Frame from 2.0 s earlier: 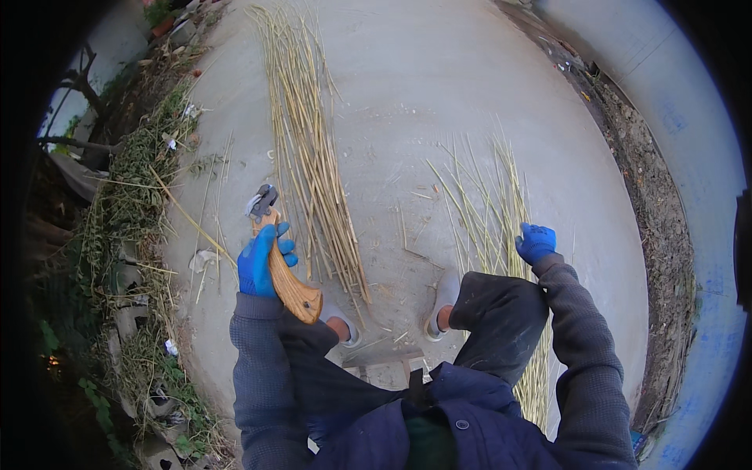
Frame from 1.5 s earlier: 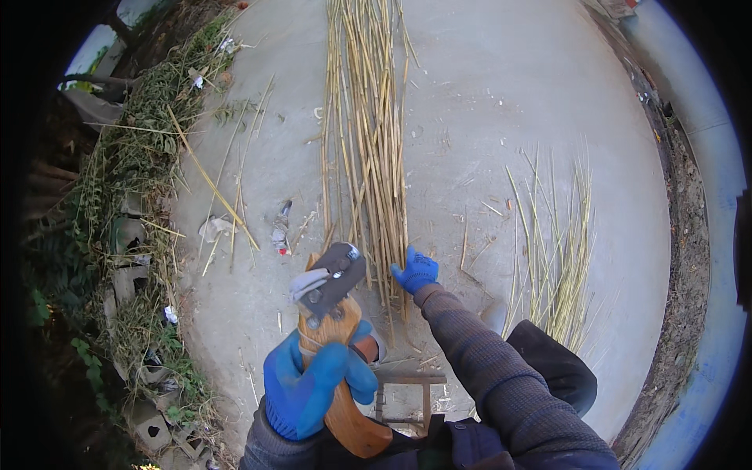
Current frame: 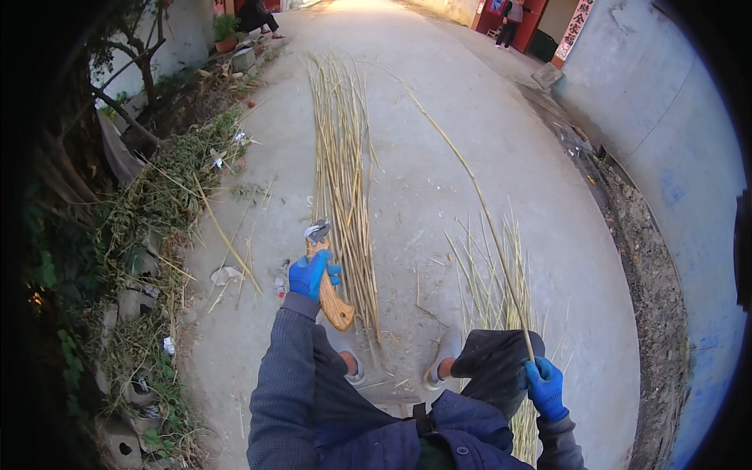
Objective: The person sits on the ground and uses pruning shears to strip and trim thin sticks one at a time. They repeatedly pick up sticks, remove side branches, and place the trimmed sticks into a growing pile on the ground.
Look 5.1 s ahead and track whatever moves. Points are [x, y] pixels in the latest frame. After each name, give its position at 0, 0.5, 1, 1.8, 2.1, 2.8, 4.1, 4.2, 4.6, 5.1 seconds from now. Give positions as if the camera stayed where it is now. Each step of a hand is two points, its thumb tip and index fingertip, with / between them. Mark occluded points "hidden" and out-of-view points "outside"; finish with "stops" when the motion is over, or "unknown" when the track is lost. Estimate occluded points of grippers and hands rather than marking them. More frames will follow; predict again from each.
wooden-handled stripping shears: [325, 276] [329, 277] [351, 352] [382, 423] [384, 422] [369, 372] [447, 267] [459, 267] [472, 273] [438, 258]
long thin stick: [478, 192] [514, 206] [457, 246] [440, 253] [450, 263] [432, 249] [500, 197] [504, 191] [496, 212] [473, 262]
left hand: [323, 250]/[327, 254] [328, 255]/[332, 259] [360, 331]/[365, 332] [397, 419]/[396, 424] [395, 422]/[395, 424] [388, 383]/[384, 378] [470, 259]/[463, 255] [481, 258]/[474, 254] [491, 250]/[483, 252] [453, 234]/[448, 234]
right hand: [529, 365]/[524, 365] [528, 379]/[515, 378] [457, 310]/[440, 314] [436, 299]/[411, 299] [445, 315]/[417, 319] [450, 198]/[430, 207] [510, 261]/[504, 245] [489, 289]/[485, 271] [500, 288]/[499, 281] [535, 416]/[536, 398]

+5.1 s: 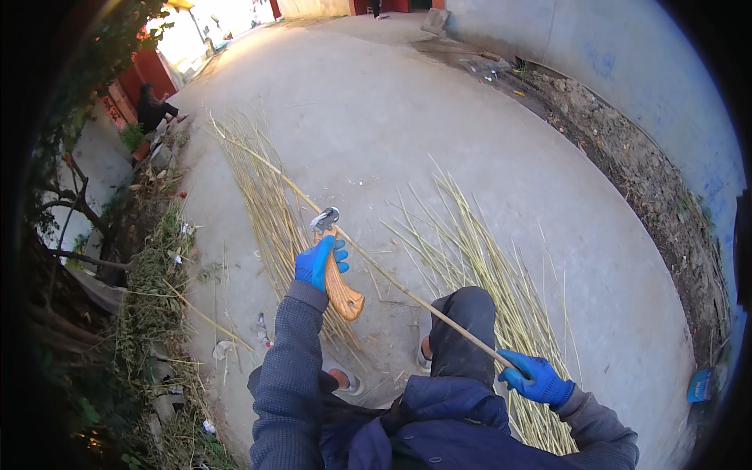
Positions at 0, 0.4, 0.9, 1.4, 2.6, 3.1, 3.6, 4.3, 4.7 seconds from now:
wooden-handled stripping shears: [333, 264] [331, 285] [333, 293] [279, 283] [396, 315] [276, 258] [227, 275] [274, 310] [278, 307]
long thin stick: [362, 253] [352, 273] [357, 279] [370, 331] [424, 295] [405, 327] [513, 316] [539, 362] [528, 363]
left hand: [331, 238]/[335, 238] [323, 261]/[329, 258] [325, 269]/[332, 266] [271, 262]/[277, 260] [398, 288]/[405, 291] [268, 237]/[273, 237] [217, 256]/[220, 251] [275, 293]/[279, 290] [284, 290]/[287, 291]
right hand: [506, 375]/[501, 355] [409, 339]/[414, 334] [453, 361]/[443, 345] [522, 415]/[520, 404] [468, 357]/[463, 350] [549, 426]/[551, 422] [582, 400]/[584, 394] [525, 368]/[526, 369] [515, 370]/[515, 370]

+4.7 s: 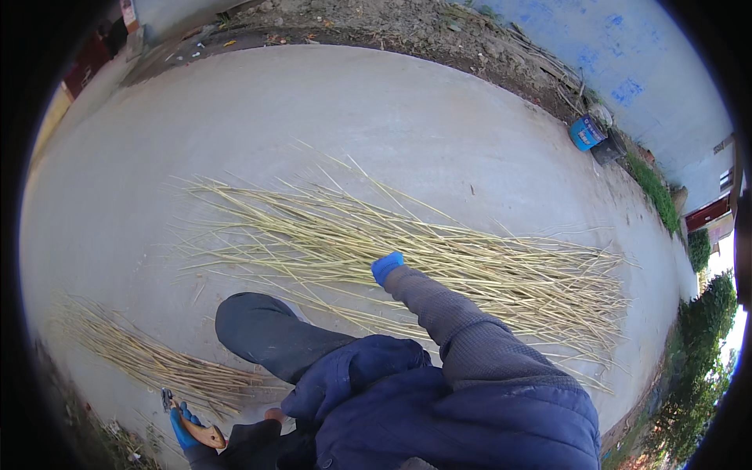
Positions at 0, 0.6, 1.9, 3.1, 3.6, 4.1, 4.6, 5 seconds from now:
wooden-handled stripping shears: [188, 421] [209, 468] [174, 439] [173, 440] [180, 409] [183, 414] [166, 456] outside
small folding stool: hidden hidden [312, 375] [294, 454] [297, 454] stops
left hand: [174, 408]/[180, 401] [187, 461]/[186, 449] [164, 435]/[171, 427] [159, 431]/[165, 423] [166, 400]/[168, 393] [168, 406]/[170, 396] [147, 454]/[148, 438] outside/[156, 458]
right hand: [379, 274]/[380, 273] [360, 248]/[363, 231] [356, 414]/[367, 414] [308, 460]/[312, 451] [238, 467]/[240, 461] outside/[252, 463] [247, 421]/[252, 410] [239, 391]/[238, 369]

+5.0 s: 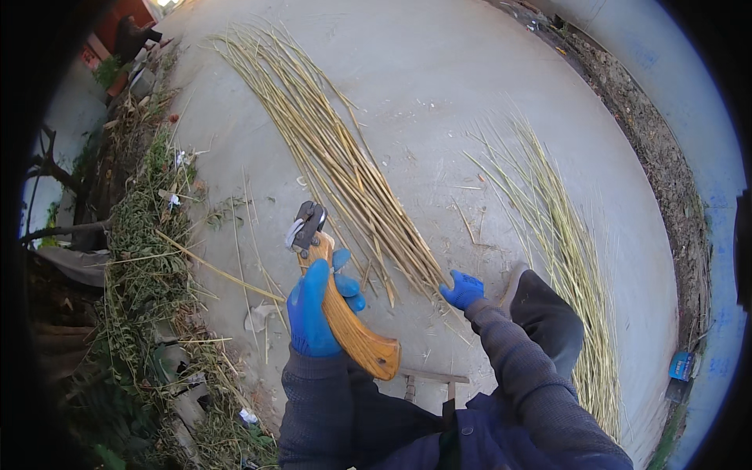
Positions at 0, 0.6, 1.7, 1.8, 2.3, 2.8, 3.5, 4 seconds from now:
wooden-handled stripping shears: [331, 294] [370, 236] [339, 262] [336, 262] [330, 262] [331, 266] [422, 407] [442, 442]
long thin stick: hidden [373, 195] [376, 144] [375, 142] [383, 151] [385, 189] [540, 190] [592, 228]
left hand: [314, 266]/[339, 256] [372, 220]/[382, 234] [329, 227]/[342, 221] [328, 230]/[338, 220] [315, 228]/[327, 217] [317, 229]/[333, 220] [441, 404]/[437, 396] [458, 449]/[446, 435]
right hand: [441, 289]/[454, 273] [411, 276]/[420, 265] [464, 267]/[467, 260] [463, 269]/[466, 264] [463, 258]/[462, 254] [466, 282]/[453, 287] [540, 217]/[513, 215] [619, 184]/[592, 169]

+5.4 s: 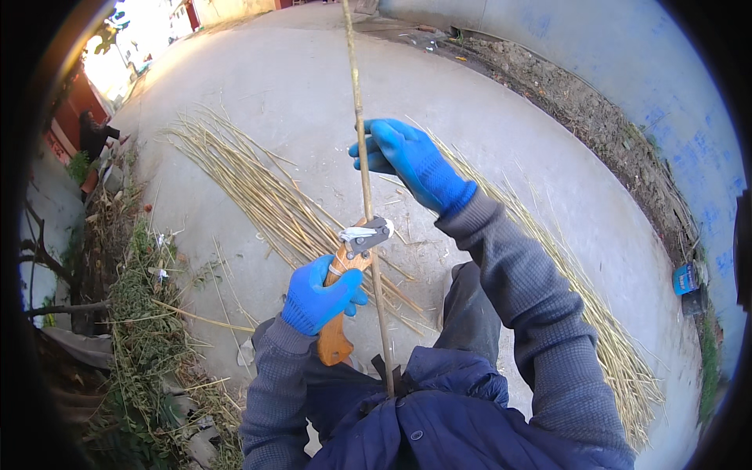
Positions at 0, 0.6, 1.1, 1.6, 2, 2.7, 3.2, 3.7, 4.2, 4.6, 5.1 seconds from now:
wooden-handled stripping shears: [344, 286] [375, 249] [317, 234] [373, 276] [290, 255] [378, 304] [283, 253] [311, 265] [337, 266] [311, 260] [216, 244]
long thin stick: [362, 147] [357, 139] [348, 234] [350, 207] [348, 272] [351, 234] [359, 273] [365, 277] [381, 262] [374, 277] [373, 312]
left hand: [355, 270]/[355, 266] [384, 221]/[389, 226] [319, 208]/[324, 208] [375, 250]/[378, 253] [286, 228]/[292, 231] [381, 280]/[384, 280] [275, 229]/[282, 228] [304, 241]/[310, 242] [332, 241]/[339, 242] [304, 236]/[309, 236] [208, 223]/[210, 224]
right hand: [383, 131]/[368, 134] [404, 257]/[406, 245] [492, 374]/[490, 363] [415, 293]/[416, 284] [491, 372]/[490, 364] [403, 296]/[409, 296] [504, 369]/[497, 358] [451, 349]/[449, 342] [479, 344]/[471, 326] [479, 355]/[476, 348] [557, 393]/[556, 390]

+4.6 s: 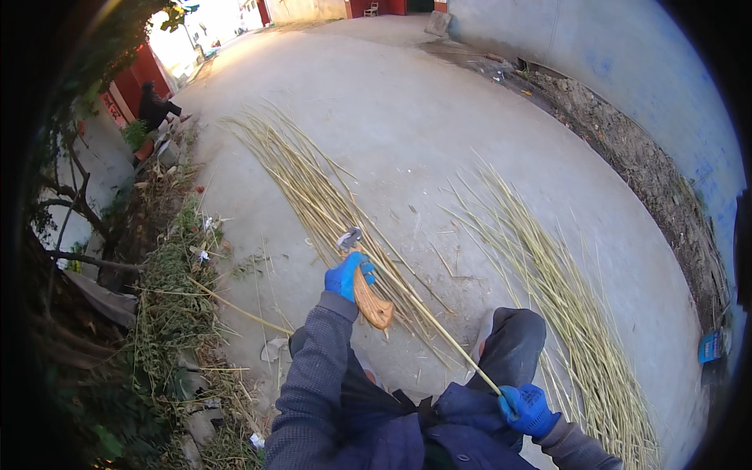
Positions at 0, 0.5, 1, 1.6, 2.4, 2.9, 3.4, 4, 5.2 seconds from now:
wooden-handled stripping shears: [360, 278] [266, 242] [278, 248] [271, 247] [301, 276] [321, 295] [315, 282] [321, 274] [348, 296]
long thin stick: [417, 305] [407, 337] [433, 320] [580, 363] [573, 390] hidden hidden hidden hidden
long thin stick: hidden hidden hidden hidden hidden [396, 254] [396, 254] [384, 243] [402, 207]
left hand: [357, 255]/[361, 255] [262, 222]/[263, 221] [273, 227]/[276, 224] [294, 264]/[294, 248] [394, 268]/[387, 265] [325, 269]/[328, 269] [311, 256]/[317, 258] [322, 263]/[328, 274] [352, 271]/[354, 275]
right hand: [502, 401]/[501, 393] [565, 449]/[565, 446] [576, 443]/[578, 445] [595, 387]/[597, 381] [554, 322]/[553, 326] [592, 270]/[593, 251] [368, 377]/[336, 363] [439, 307]/[449, 303] [464, 316]/[459, 325]

